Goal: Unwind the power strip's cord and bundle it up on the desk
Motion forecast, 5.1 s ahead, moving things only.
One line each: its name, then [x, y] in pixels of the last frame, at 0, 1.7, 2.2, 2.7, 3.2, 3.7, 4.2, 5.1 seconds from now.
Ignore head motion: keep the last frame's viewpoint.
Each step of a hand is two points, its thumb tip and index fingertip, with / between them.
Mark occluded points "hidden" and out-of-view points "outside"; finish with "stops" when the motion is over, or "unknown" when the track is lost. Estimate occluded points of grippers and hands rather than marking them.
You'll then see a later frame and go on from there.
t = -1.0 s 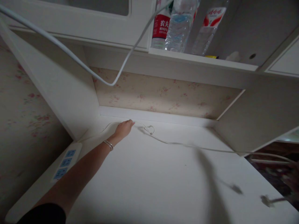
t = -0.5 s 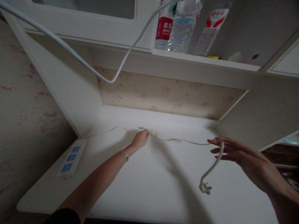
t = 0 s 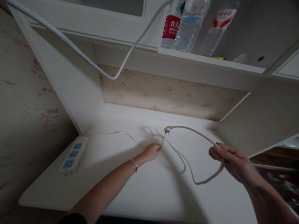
white power strip with blue sockets and cord: [73, 154] [95, 154] [94, 154] [94, 154] [91, 156] [86, 156] [81, 158] [74, 157]
left hand: [160, 149]/[161, 152] [141, 154]/[144, 157] [126, 145]/[129, 142] [129, 153]/[131, 144] [132, 152]/[134, 156] [131, 152]/[127, 160] [131, 152]/[136, 149] [128, 133]/[126, 139]

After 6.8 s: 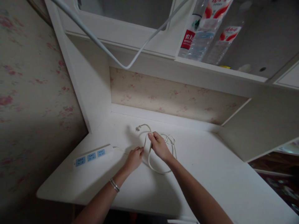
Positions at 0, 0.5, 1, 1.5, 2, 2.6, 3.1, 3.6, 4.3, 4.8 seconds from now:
white power strip with blue sockets and cord: [93, 156] [93, 156] [94, 155] [93, 155] [88, 156] [92, 155] [93, 155] [86, 156] [91, 156] [88, 157]
left hand: [143, 151]/[146, 150] [139, 148]/[138, 146] unknown
right hand: [150, 134]/[151, 141] [134, 163]/[133, 166] [137, 147]/[134, 141] [142, 150]/[143, 152] [205, 134]/[204, 139] [187, 135]/[185, 140] [203, 126]/[200, 129] [234, 141]/[235, 144] [192, 155]/[191, 154] [155, 143]/[159, 151]

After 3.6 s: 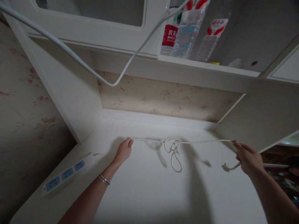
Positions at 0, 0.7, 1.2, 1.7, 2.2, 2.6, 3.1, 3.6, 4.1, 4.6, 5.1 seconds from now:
white power strip with blue sockets and cord: [68, 174] [70, 174] [68, 175] [81, 175] [81, 176] [78, 177] [76, 179] [75, 184] [86, 181] [89, 177] [90, 178]
left hand: [132, 140]/[132, 144] [131, 150]/[133, 149] [124, 162]/[124, 164] [127, 151]/[128, 150] [127, 155]/[129, 151] [126, 157]/[130, 158] [130, 155]/[128, 162] [127, 152]/[126, 156] [130, 152]/[133, 149] [131, 151]/[134, 149] [130, 150]/[132, 147]
right hand: [230, 141]/[232, 144] [185, 162]/[185, 161] [145, 151]/[151, 160] [125, 172]/[129, 177] [130, 145]/[128, 145] [123, 155]/[124, 154] [180, 134]/[182, 140] [210, 152]/[208, 154] [172, 163]/[177, 167] [139, 149]/[138, 156] [134, 153]/[131, 152]

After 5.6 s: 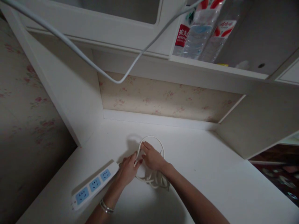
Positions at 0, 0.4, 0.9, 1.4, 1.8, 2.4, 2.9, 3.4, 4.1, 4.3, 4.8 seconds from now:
white power strip with blue sockets and cord: [95, 184] [94, 178] [93, 172] [99, 175] [96, 177] [100, 174] [100, 174] [101, 172] [103, 169] stops
left hand: [139, 159]/[140, 154] [138, 158]/[139, 157] [134, 153]/[133, 157] [134, 155]/[137, 150] [128, 155]/[127, 156] [132, 155]/[132, 148] [132, 158]/[134, 151] [132, 157]/[133, 155] [136, 158]/[135, 161] [136, 157]/[135, 160] [133, 156]/[134, 156]
right hand: [144, 156]/[138, 144] [142, 153]/[144, 156] [199, 142]/[199, 146] [172, 182]/[174, 183] [141, 154]/[143, 162] [135, 154]/[130, 154] [143, 154]/[135, 151] [136, 157]/[134, 152] [180, 145]/[178, 148] [183, 152]/[180, 149] [170, 182]/[170, 180]

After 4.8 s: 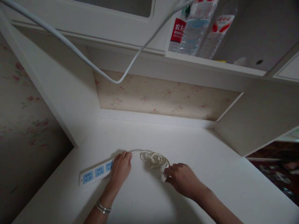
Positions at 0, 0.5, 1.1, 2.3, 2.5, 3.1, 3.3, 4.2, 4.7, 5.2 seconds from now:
white power strip with blue sockets and cord: [100, 171] [99, 172] [98, 173] [94, 173] [95, 174] [96, 174] [98, 173] [99, 170] [101, 169] [103, 167]
left hand: [130, 156]/[132, 156] [129, 156]/[132, 157] [127, 153]/[126, 148] [127, 154]/[124, 148] [128, 154]/[127, 150] [128, 151]/[130, 149] [128, 151]/[129, 149] [131, 152]/[133, 151] [130, 151]/[129, 146] [132, 154]/[136, 151]
right hand: [168, 181]/[167, 178] [129, 151]/[132, 160] [135, 154]/[135, 153] [136, 158]/[131, 152] [132, 158]/[132, 149] [137, 152]/[133, 150] [138, 153]/[133, 150] [138, 146]/[136, 145] [140, 150]/[138, 144] [137, 160]/[133, 155]

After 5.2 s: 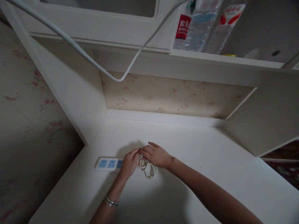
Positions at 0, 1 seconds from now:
left hand: [139, 152]/[143, 149] [115, 175]/[120, 159]
right hand: [144, 158]/[140, 153] [158, 138]/[158, 136]

